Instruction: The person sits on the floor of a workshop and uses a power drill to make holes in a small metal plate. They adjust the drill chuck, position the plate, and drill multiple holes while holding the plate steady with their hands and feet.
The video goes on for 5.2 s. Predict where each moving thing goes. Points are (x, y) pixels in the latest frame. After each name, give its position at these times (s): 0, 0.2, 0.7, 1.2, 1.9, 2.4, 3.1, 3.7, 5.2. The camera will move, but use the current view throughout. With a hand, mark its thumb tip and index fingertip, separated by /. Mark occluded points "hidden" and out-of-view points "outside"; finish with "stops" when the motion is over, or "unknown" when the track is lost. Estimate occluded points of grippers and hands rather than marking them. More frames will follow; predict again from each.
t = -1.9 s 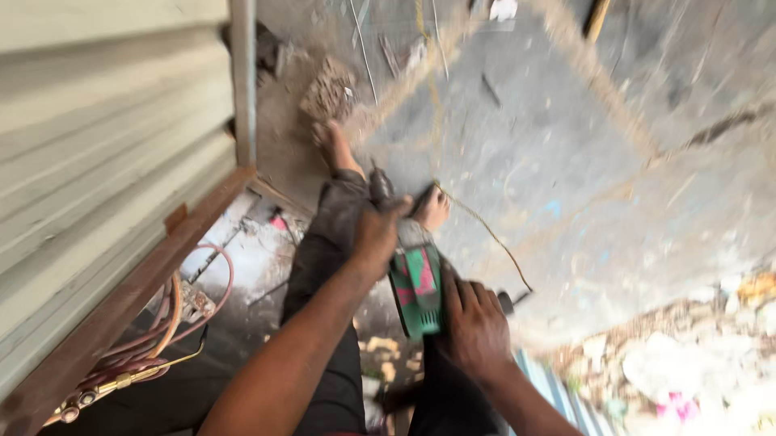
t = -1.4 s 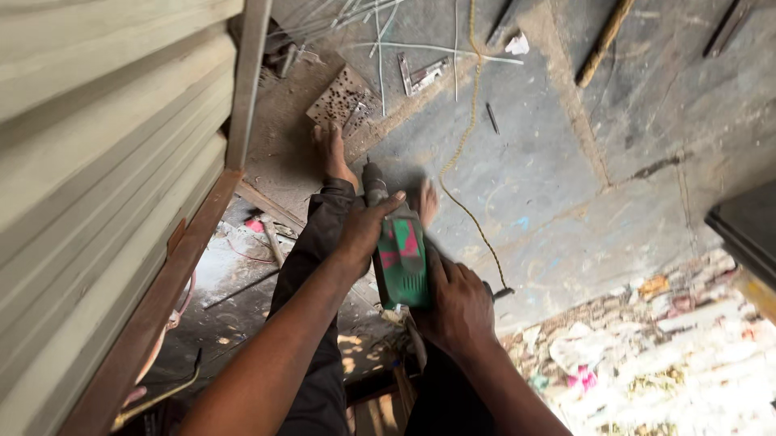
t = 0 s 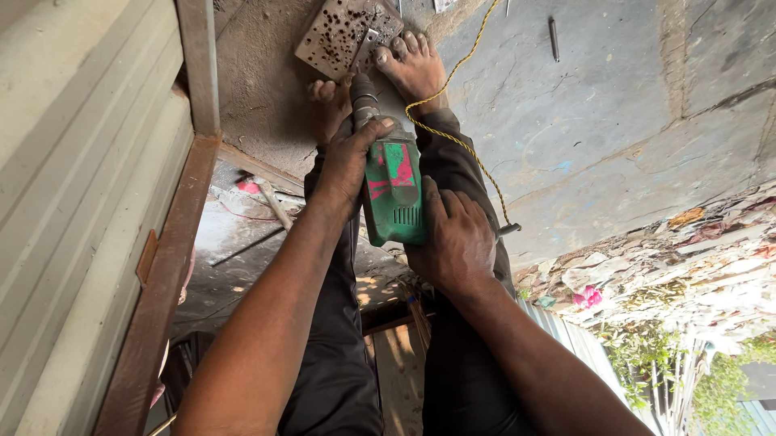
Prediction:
green power drill: (392, 179) (392, 180) (386, 170) (376, 153) (377, 148) (376, 142) (380, 179) (397, 208) (405, 190)
left hand: (385, 126)/(387, 123) (388, 124)/(388, 121) (407, 150)/(353, 123) (398, 167)/(345, 131) (401, 164)/(345, 137) (397, 155)/(352, 131) (368, 92)/(370, 100) (351, 82)/(338, 73) unknown
right hand: (409, 230)/(428, 177) (408, 229)/(427, 175) (406, 230)/(422, 171) (398, 222)/(410, 170) (406, 222)/(414, 168) (404, 210)/(412, 168) (407, 247)/(423, 177) (399, 268)/(435, 209) (410, 249)/(439, 191)

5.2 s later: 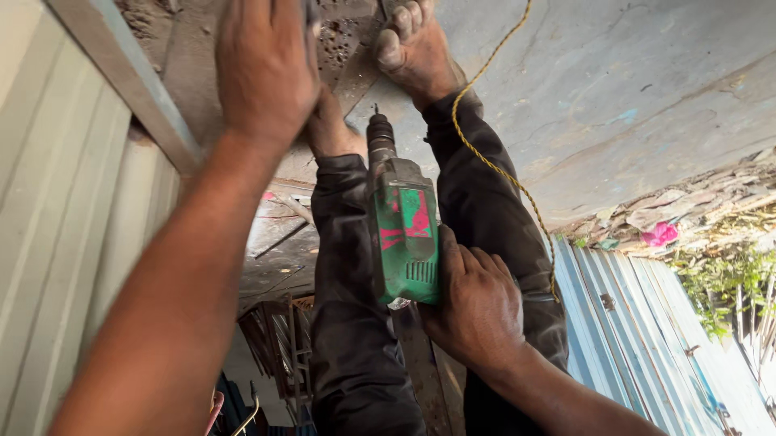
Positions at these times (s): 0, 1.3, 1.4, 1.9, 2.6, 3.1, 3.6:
green power drill: (404, 226) (388, 220) (389, 220) (386, 217) (362, 209) (357, 209) (352, 196)
right hand: (417, 298)/(446, 224) (416, 294)/(432, 217) (415, 293)/(433, 215) (417, 289)/(435, 210) (404, 291)/(414, 212) (400, 295)/(413, 212) (389, 290)/(411, 197)

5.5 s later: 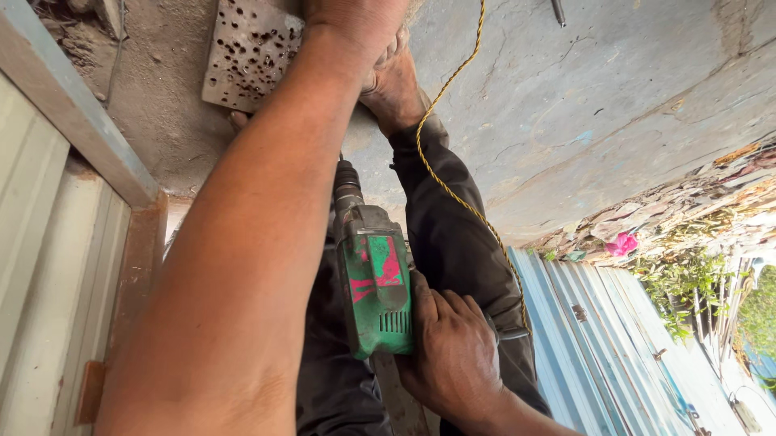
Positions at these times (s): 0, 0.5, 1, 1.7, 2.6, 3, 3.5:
green power drill: (375, 269) (377, 263) (368, 270) (353, 252) (317, 241) (316, 239) (305, 228)
small flat metal plate: hidden (305, 14) (289, 90) (275, 96) stops
right hand: (389, 346)/(420, 270) (398, 341)/(423, 262) (405, 352)/(414, 267) (379, 327)/(394, 248) (354, 322)/(378, 252) (350, 315)/(376, 245) (344, 303)/(366, 234)

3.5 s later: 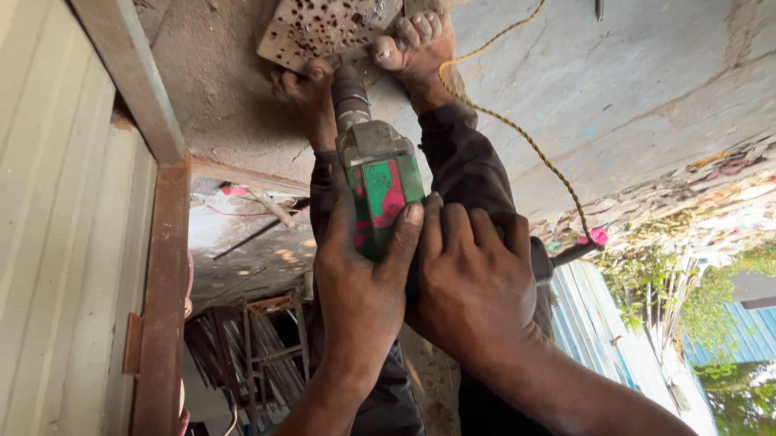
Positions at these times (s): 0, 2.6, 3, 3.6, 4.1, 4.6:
green power drill: (382, 185) (417, 232) (417, 229) (409, 222) (400, 213) (372, 204)
right hand: (410, 259)/(440, 195) (435, 301)/(458, 236) (433, 302)/(458, 232) (428, 296)/(456, 223) (422, 285)/(447, 212) (405, 282)/(428, 213)

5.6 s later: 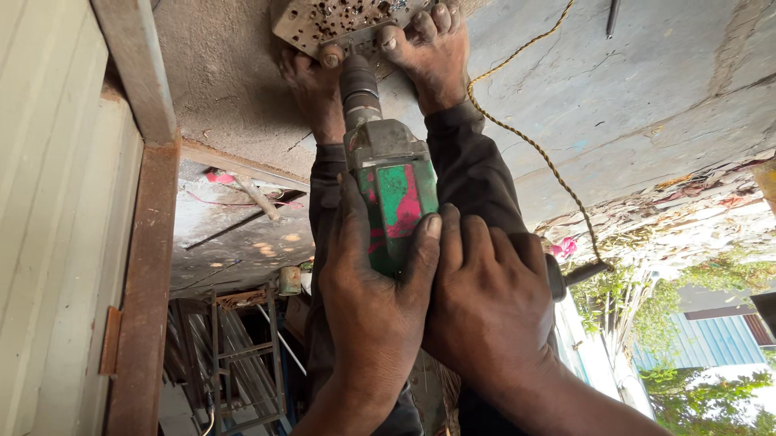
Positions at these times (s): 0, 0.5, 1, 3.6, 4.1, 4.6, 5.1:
green power drill: (393, 196) (399, 193) (419, 261) hidden hidden outside outside
left hand: (438, 219)/(355, 171) (410, 191)/(372, 149) (402, 206)/(394, 170) outside unknown
right hand: (417, 274)/(453, 201) (423, 289)/(457, 193) (434, 365)/(469, 239) unknown

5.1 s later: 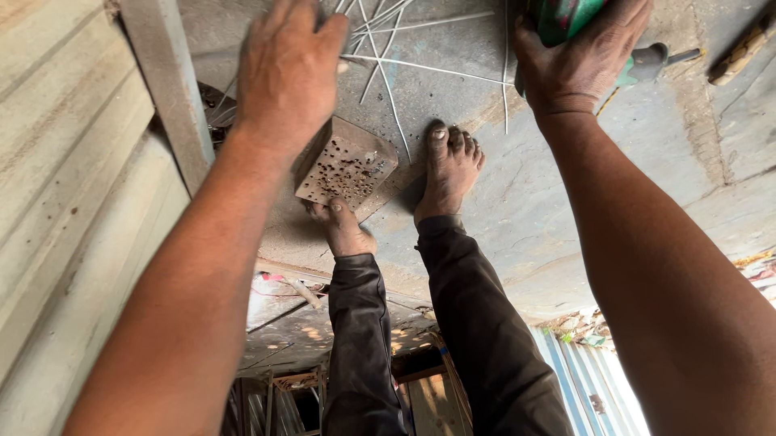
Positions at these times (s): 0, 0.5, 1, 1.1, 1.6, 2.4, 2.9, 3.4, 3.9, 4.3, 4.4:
green power drill: (567, 22) (569, 13) (572, 3) outside outside (520, 88) (514, 108) (526, 96) (535, 88) (535, 91) (533, 96)
long thin metal wire: (394, 63) (375, 44) (343, 14) stops
short steel rod bit: hidden hidden hidden hidden hidden hidden (671, 155) (575, 135) (588, 128) outside hidden
left hand: (327, 34)/(332, 21) (309, 25)/outside outside (472, 30)/outside (442, 63)/(480, 3) outside (638, 32)/(586, 14) outside/(539, 15) (611, 19)/outside (594, 32)/outside (591, 31)/outside
right hand: (524, 27)/outside (530, 40)/outside (525, 40)/outside (518, 27)/outside (516, 16)/outside (461, 138)/(563, 82) (469, 155)/(526, 101) (553, 145)/(573, 132) (559, 135)/(578, 126) (592, 43)/(617, 20) (606, 35)/outside

